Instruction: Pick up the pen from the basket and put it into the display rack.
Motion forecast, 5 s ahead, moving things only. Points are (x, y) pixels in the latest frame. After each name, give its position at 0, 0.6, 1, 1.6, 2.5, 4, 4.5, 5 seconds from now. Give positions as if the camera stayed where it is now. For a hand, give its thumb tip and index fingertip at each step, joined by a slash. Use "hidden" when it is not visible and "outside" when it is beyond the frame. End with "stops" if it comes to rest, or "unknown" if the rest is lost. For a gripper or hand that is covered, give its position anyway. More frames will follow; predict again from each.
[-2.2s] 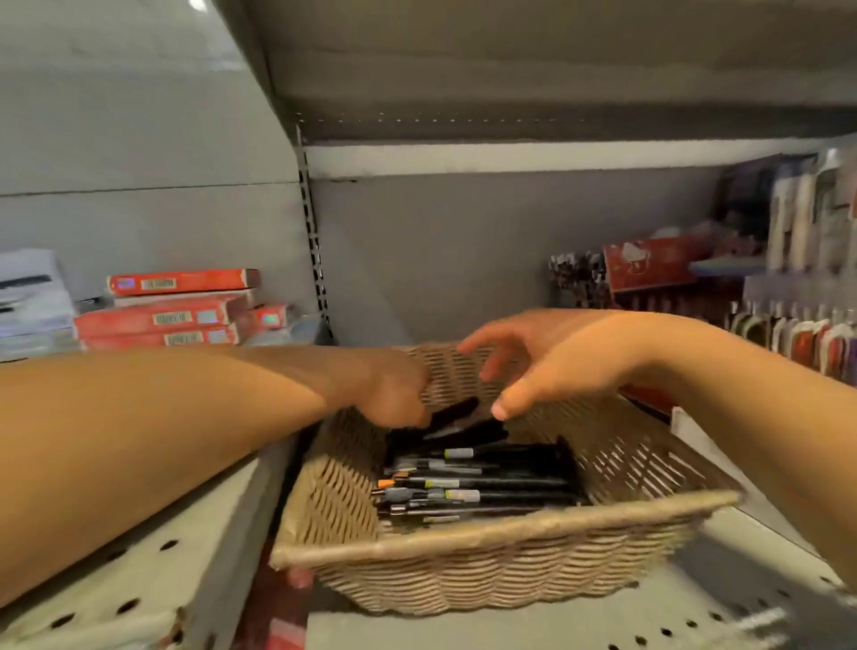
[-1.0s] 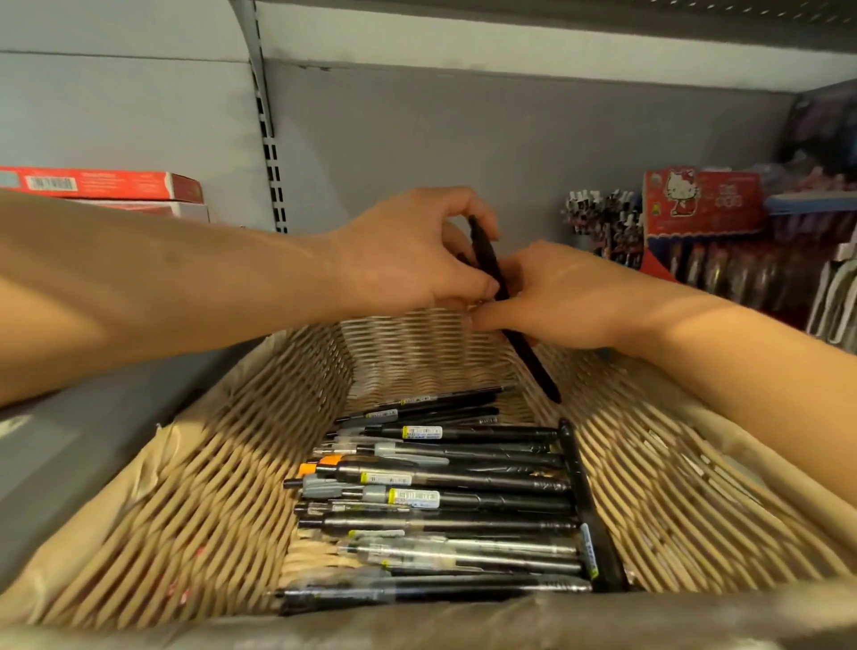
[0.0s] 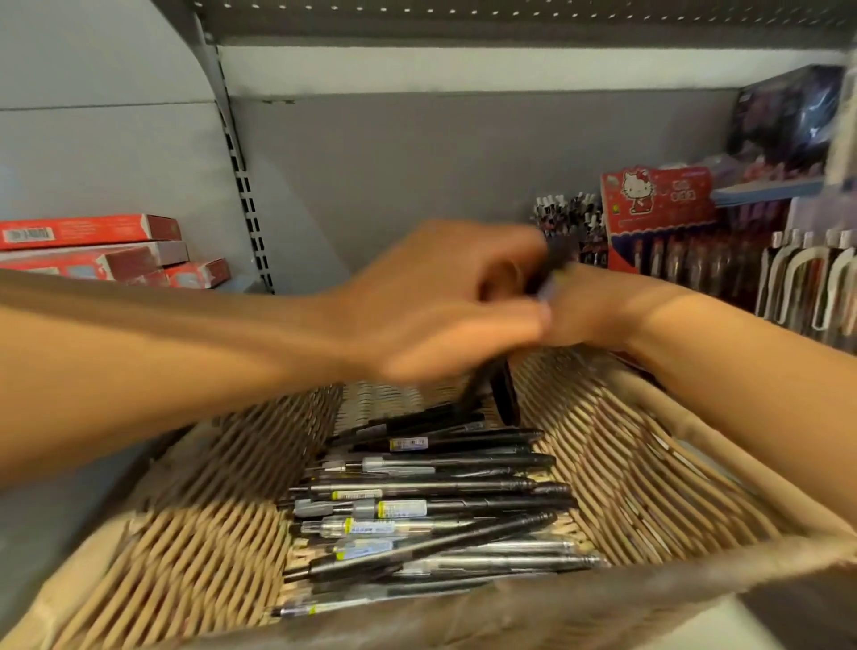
bunch of black pens: (503, 382) (490, 346) (487, 346) (480, 327) (484, 347) (486, 339) (481, 347) (486, 331)
black pen with yellow label: (516, 322) (464, 337) hidden hidden hidden hidden hidden hidden
black pen with grey clip: (449, 507) (449, 507) (449, 507) (455, 436) hidden hidden hidden hidden
thick black pen: (426, 547) (426, 547) (426, 547) (454, 488) (533, 504) stops
slim translucent pen: hidden hidden hidden hidden hidden (409, 408) (424, 398) (440, 387)
left hand: (555, 321)/(540, 320) (468, 302)/(467, 314) (462, 403)/(425, 414) (469, 435)/(463, 439) (446, 312)/(459, 294) (432, 330)/(445, 303) (371, 420)/(387, 421) (410, 373)/(404, 380)
right hand: (474, 328)/(472, 331) (449, 345)/(443, 335) (456, 349)/(449, 335) (453, 353)/(439, 336) (445, 358)/(450, 347) (450, 336)/(450, 319) (443, 366)/(443, 347) (457, 342)/(460, 326)

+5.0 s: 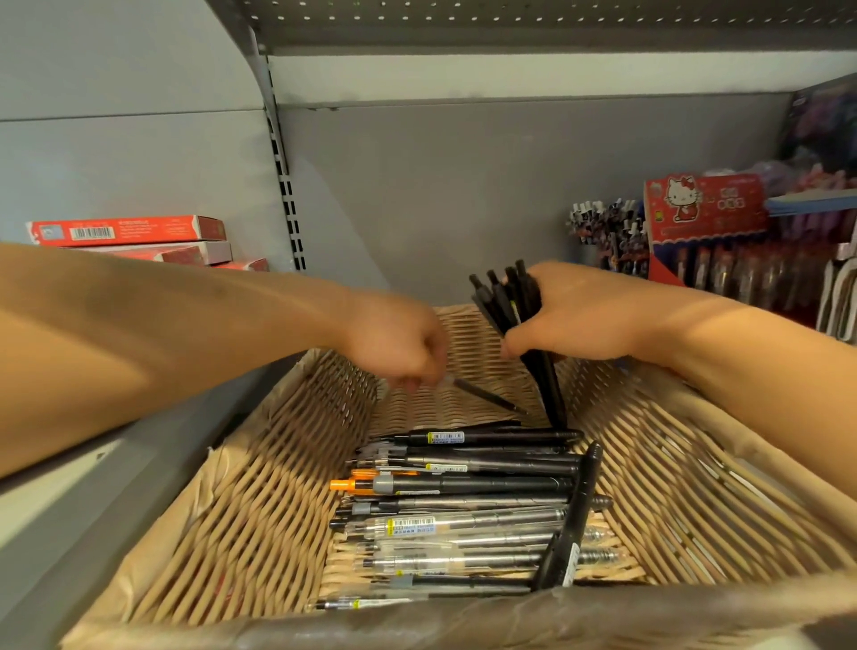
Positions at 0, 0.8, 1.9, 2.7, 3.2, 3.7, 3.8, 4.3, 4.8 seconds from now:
bunch of black pens: (525, 338) (532, 337) (519, 351) (524, 344) (508, 340) (507, 376) (511, 366) (508, 360) (518, 336)
slim translucent pen: (475, 393) (505, 331) (492, 351) hidden hidden hidden hidden hidden hidden
slim black pen: (449, 429) (449, 429) (478, 375) (494, 326) hidden hidden hidden hidden hidden
slim black pen: hidden hidden hidden hidden hidden hidden hidden (453, 429) (472, 351)
left hand: (445, 378)/(438, 384) (492, 304)/(508, 302) (455, 355)/(460, 356) (472, 332)/(487, 314) (440, 425)/(427, 433) (428, 404)/(423, 414) (428, 410)/(427, 419) (405, 427)/(413, 424) (466, 328)/(459, 313)
right hand: (494, 348)/(498, 332) (492, 337)/(493, 321) (482, 369)/(481, 351) (476, 351)/(470, 311) (470, 353)/(466, 328) (473, 405)/(460, 383) (477, 395)/(466, 373) (475, 386)/(478, 366) (476, 365)/(472, 329)

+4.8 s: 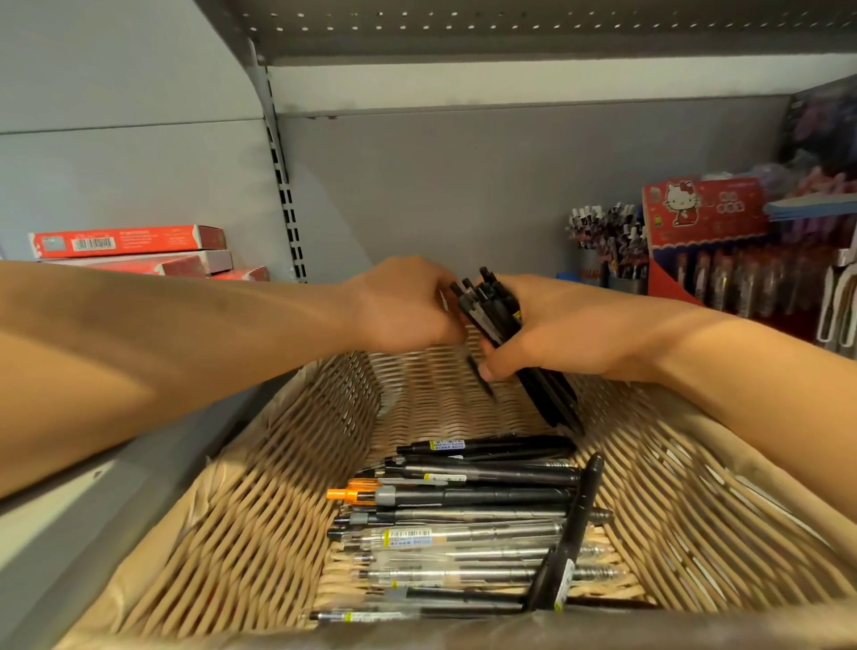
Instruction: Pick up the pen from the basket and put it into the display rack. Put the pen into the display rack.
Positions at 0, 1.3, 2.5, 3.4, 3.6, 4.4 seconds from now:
bunch of black pens: (517, 344) (143, 144) hidden hidden hidden hidden
left hand: (466, 336)/(458, 321) outside unknown
right hand: (475, 374)/(471, 338) outside unknown

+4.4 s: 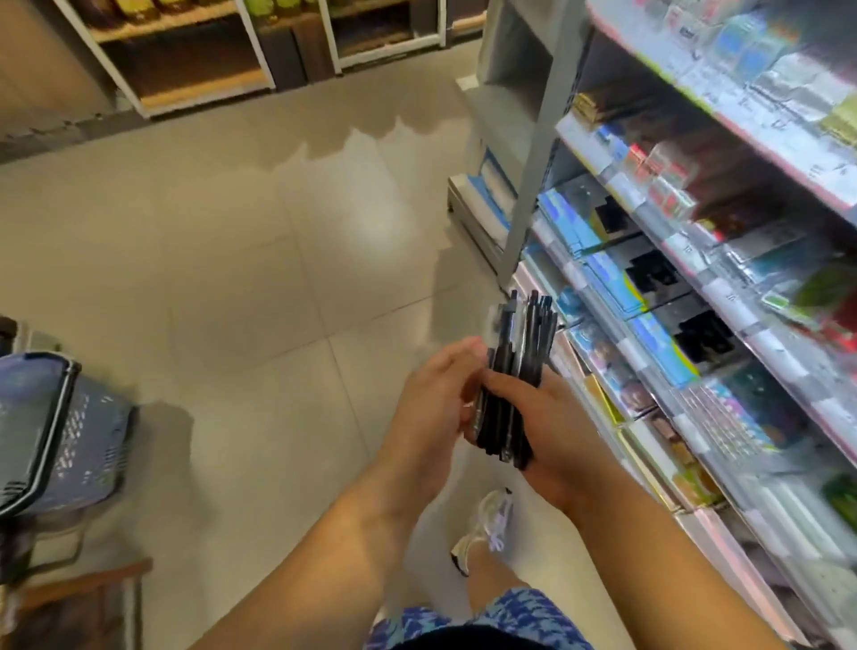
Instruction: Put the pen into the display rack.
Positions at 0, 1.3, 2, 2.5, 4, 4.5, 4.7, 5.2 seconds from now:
bunch of black pens: (516, 378) outside outside outside outside outside outside outside
left hand: (485, 355)/(500, 361) outside unknown
right hand: (482, 369)/(466, 360) outside outside outside outside outside outside outside

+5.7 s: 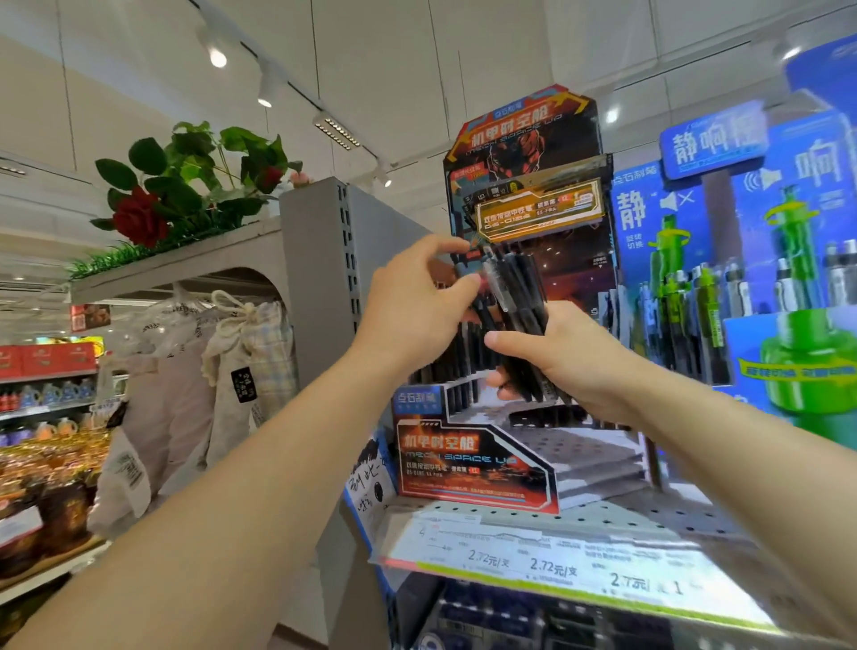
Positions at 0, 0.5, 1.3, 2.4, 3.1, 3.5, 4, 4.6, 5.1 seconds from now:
bunch of black pens: (520, 319) (601, 285) (601, 302) (629, 281) (616, 296) (600, 318) (580, 328) (562, 320) (587, 324)
black retractable pen: (485, 288) (506, 318) (505, 314) hidden hidden hidden hidden hidden hidden
black retractable pen: hidden hidden (574, 317) (514, 329) (527, 321) (524, 320) hidden hidden hidden
clear pen: hidden hidden hidden hidden (601, 284) (583, 312) (538, 317) hidden hidden
left hand: (475, 268)/(470, 233) (490, 279)/(482, 233) (521, 338)/(507, 309) (502, 297)/(506, 263) (542, 350)/(524, 291) (544, 346)/(521, 286) (525, 304)/(519, 298) (539, 337)/(551, 327) (536, 326)/(526, 292)
right hand: (482, 334)/(472, 331) (577, 293)/(582, 295) (560, 315)/(558, 313) (585, 290)/(573, 281) (580, 298)/(573, 284) (559, 320)/(552, 323) (542, 342)/(557, 360) (560, 340)/(562, 362) (566, 342)/(553, 353)

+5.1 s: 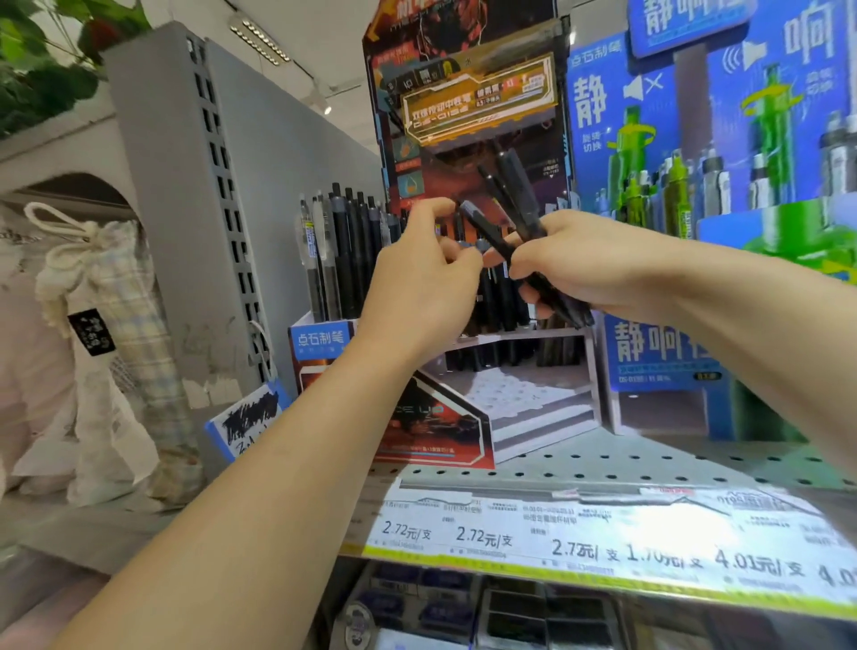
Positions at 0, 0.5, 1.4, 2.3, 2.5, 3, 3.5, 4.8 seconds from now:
bunch of black pens: (533, 239) (584, 192) (554, 195) outside outside outside outside outside
black retractable pen: (509, 255) (471, 287) (489, 259) hidden hidden hidden hidden hidden
left hand: (471, 242)/(460, 200) (460, 225)/(452, 197) (486, 243)/(490, 206) outside outside unknown
right hand: (507, 262)/(492, 277) (527, 213)/(500, 220) (514, 194)/(498, 204) outside outside outside outside outside

